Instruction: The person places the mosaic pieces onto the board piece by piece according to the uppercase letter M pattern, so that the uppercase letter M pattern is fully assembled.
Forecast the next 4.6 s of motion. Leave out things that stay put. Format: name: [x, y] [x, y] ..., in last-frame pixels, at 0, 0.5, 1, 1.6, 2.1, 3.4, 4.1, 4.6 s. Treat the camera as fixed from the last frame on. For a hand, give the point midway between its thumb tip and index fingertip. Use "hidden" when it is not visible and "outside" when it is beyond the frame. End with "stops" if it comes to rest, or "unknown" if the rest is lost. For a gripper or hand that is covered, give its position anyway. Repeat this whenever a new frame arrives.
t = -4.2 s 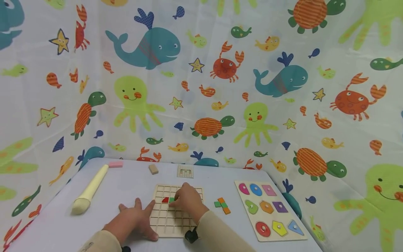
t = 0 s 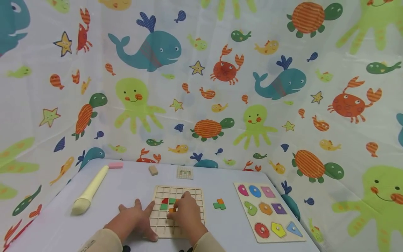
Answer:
orange square mosaic tile: [171, 210] [162, 212] stops
right hand: [166, 215] [158, 217] [161, 215] [157, 220] [160, 219] [211, 209] [210, 208] [204, 203]

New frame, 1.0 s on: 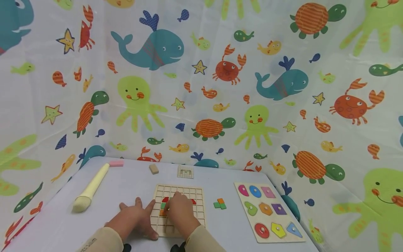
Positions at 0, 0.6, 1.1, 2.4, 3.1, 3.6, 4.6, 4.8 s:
green square mosaic tile: [217, 205] [217, 205] [217, 205] [216, 204] [215, 203] [220, 211] [232, 232] [231, 231]
right hand: [161, 214] [158, 219] [161, 218] [212, 209] [210, 207] [205, 202] [227, 234] [226, 234]

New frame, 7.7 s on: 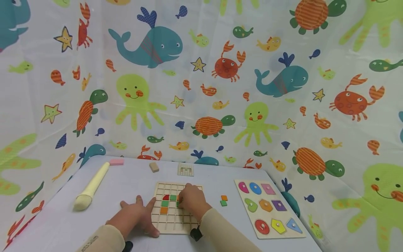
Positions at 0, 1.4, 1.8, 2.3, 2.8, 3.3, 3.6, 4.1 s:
green square mosaic tile: [224, 204] [224, 204] [224, 204] [223, 203] [222, 202] [205, 203] [197, 203] [192, 204]
right hand: [175, 207] [214, 210] [222, 210] [219, 207] [218, 206] [201, 207] [194, 208] [189, 208]

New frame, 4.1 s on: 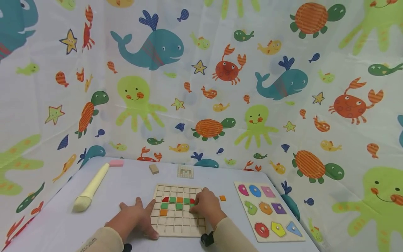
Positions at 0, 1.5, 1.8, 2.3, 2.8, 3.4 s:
orange square mosaic tile: [223, 198] hidden [222, 198] [222, 198] [215, 199] [199, 208]
right hand: [189, 210] [212, 198] [218, 201] [219, 203] [212, 203] [195, 213]

